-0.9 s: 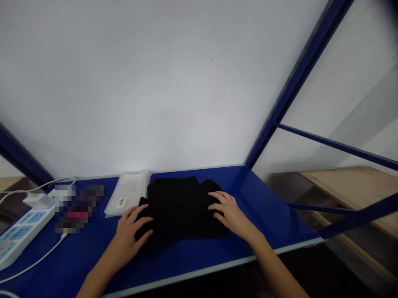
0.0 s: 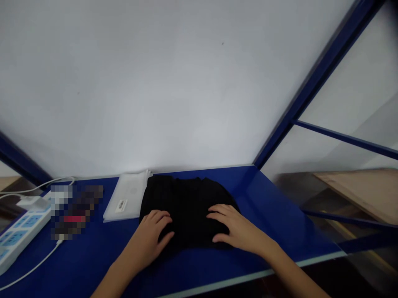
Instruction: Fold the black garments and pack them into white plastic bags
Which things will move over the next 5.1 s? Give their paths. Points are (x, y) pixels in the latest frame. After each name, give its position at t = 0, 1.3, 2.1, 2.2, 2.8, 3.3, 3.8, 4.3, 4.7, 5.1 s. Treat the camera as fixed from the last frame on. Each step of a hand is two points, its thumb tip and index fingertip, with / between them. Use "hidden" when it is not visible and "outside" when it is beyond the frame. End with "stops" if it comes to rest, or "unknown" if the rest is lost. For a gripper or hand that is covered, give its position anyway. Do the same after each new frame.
black garment: (188, 212) (194, 178) (192, 214) (192, 213) (191, 198) (190, 199) (190, 199) (191, 200) (193, 209) (192, 207)
left hand: (171, 231)/(174, 224) (136, 189)/(138, 189) (192, 225)/(188, 206) (191, 224)/(185, 204) (195, 206)/(190, 189) (182, 204)/(181, 193) (182, 207)/(177, 191) (185, 211)/(186, 202) (189, 221)/(191, 219) (173, 207)/(180, 204)
right hand: (213, 237)/(206, 218) (250, 185)/(239, 183) (206, 200)/(207, 185) (206, 198)/(206, 185) (200, 194)/(195, 182) (196, 195)/(195, 186) (187, 185)/(187, 174) (193, 186)/(189, 180) (195, 214)/(195, 204) (207, 205)/(196, 202)

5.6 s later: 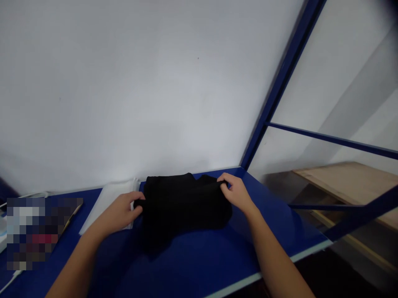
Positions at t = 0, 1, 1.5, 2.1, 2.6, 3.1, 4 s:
black garment: (183, 197) (185, 199) (187, 193) (187, 196) (164, 196) (172, 195) (179, 209)
left hand: (140, 207)/(147, 206) (162, 202)/(163, 191) (151, 201)/(155, 199) (148, 192)/(151, 184) (142, 194)/(149, 193) (166, 205)/(171, 200) (170, 213)/(175, 207)
right hand: (223, 184)/(218, 186) (211, 199)/(209, 191) (219, 181)/(220, 179) (221, 182)/(225, 176) (172, 192)/(168, 183) (194, 187)/(183, 183) (183, 216)/(177, 206)

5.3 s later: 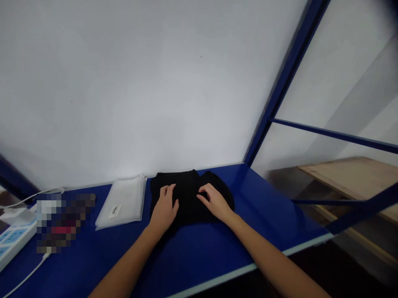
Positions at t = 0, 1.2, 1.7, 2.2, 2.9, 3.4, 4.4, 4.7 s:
black garment: (187, 199) (186, 198) (192, 197) (212, 176) (180, 209) (184, 207) (176, 201) (181, 200)
frosted white plastic bag: (123, 201) (123, 201) (124, 201) (178, 194) (176, 187) (176, 185) (168, 187) (168, 188)
left hand: (175, 197)/(175, 184) (156, 189)/(162, 189) (137, 192)/(134, 199) (176, 207)/(183, 206) (169, 198)/(175, 194) (174, 202)/(183, 194) (160, 199)/(166, 189) (173, 204)/(176, 194)
right hand: (199, 194)/(199, 192) (195, 196)/(180, 193) (198, 201)/(186, 188) (216, 178)/(212, 169) (186, 220)/(170, 213) (195, 202)/(182, 196) (189, 196)/(187, 193) (190, 198)/(188, 198)

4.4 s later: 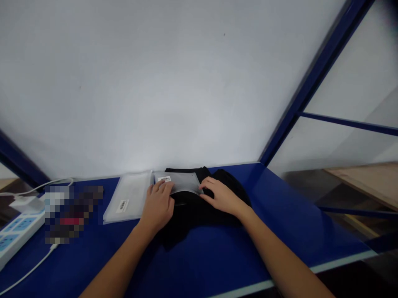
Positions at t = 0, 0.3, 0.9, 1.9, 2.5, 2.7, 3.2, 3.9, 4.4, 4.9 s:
black garment: (187, 199) (191, 199) (193, 192) (191, 188) (186, 190) (186, 191) (182, 191) hidden hidden hidden
frosted white plastic bag: (178, 184) (178, 185) (188, 187) (189, 187) (181, 187) (181, 187) (179, 186) (200, 203) (189, 197) (197, 199)
left hand: (169, 196)/(176, 185) (183, 202)/(186, 192) (184, 193)/(187, 187) (184, 202)/(193, 193) (188, 197)/(192, 196) (183, 193)/(191, 192) (195, 199)/(198, 200) (161, 181)/(165, 182) (178, 193)/(178, 178) (174, 186)/(173, 175)
right hand: (201, 195)/(199, 191) (201, 197)/(199, 196) (209, 197)/(208, 200) (211, 197)/(210, 199) (195, 207)/(196, 202) (202, 199)/(198, 199) (199, 199)/(200, 206) (228, 175)/(233, 181) (194, 191)/(192, 177) (183, 215)/(184, 190)

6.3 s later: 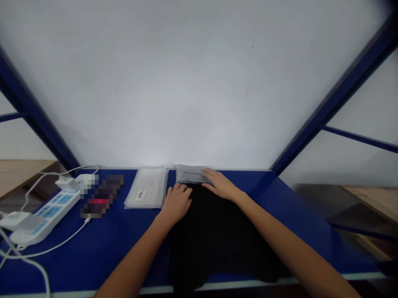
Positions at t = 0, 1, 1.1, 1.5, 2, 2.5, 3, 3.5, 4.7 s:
black garment: (218, 232) (217, 225) (222, 229) (223, 237) (232, 262) (217, 221) (219, 223) (221, 226) (201, 216)
pile of black garments: (218, 233) (217, 225) stops
left hand: (192, 199)/(194, 194) (192, 200)/(191, 193) (201, 230)/(202, 223) (178, 259)/(181, 262) (172, 255)/(170, 247) (175, 187)/(173, 183) (199, 237)/(201, 217) (176, 236)/(183, 230) (178, 192)/(176, 187)
right hand: (203, 185)/(200, 176) (236, 214)/(232, 203) (243, 241)/(239, 227) (269, 256)/(259, 252) (297, 268)/(281, 258) (256, 213)/(260, 219) (258, 242)/(250, 217) (275, 230)/(270, 227) (191, 211)/(186, 199)

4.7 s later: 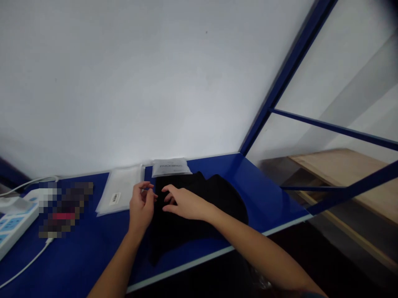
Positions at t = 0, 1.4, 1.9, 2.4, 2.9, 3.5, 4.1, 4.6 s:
black garment: (177, 207) (194, 190) (195, 224) (189, 198) (189, 195) (178, 191) (178, 191) (204, 179)
frosted white plastic bag: (120, 190) (120, 190) (120, 190) (120, 190) (120, 190) (120, 190) (121, 189) (179, 188)
left hand: (152, 189)/(150, 184) (188, 190)/(189, 188) (179, 228)/(189, 218) (176, 199)/(180, 183) (185, 203)/(190, 197) (163, 187)/(166, 186) (131, 181)/(133, 185) (181, 200)/(182, 201)
right hand: (166, 205)/(161, 194) (201, 196)/(201, 192) (209, 227)/(201, 221) (198, 199)/(193, 192) (199, 196)/(192, 190) (192, 197)/(171, 192) (192, 198)/(169, 191) (209, 182)/(201, 171)

